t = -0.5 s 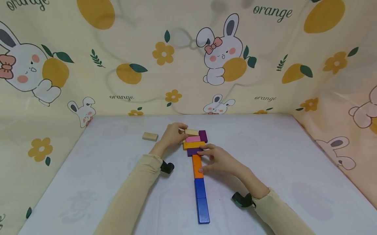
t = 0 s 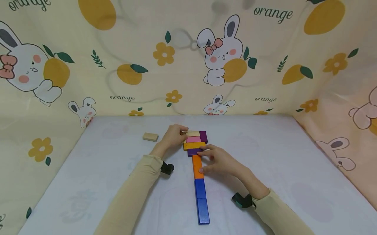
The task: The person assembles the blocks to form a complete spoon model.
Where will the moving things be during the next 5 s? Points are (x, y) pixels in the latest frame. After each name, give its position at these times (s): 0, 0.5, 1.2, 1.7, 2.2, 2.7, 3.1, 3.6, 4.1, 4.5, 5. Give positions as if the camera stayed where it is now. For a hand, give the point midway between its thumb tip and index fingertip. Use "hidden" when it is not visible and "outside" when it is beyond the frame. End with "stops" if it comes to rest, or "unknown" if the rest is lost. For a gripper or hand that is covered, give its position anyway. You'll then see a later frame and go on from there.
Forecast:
tan wooden block: (150, 137) (150, 137) (150, 137) (151, 136) (151, 137) (151, 137) (151, 135) (158, 126) (184, 124) (190, 128) (191, 128)
left hand: (192, 132) (191, 131) (151, 130) (149, 132) (151, 136) (152, 138) (152, 136) (160, 128) (185, 126) (192, 128) (191, 126)

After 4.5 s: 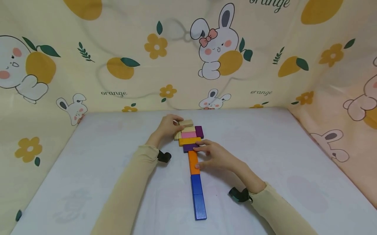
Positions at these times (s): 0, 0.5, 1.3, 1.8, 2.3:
left hand: (187, 123) (186, 122) (179, 124) (177, 130) (178, 130)

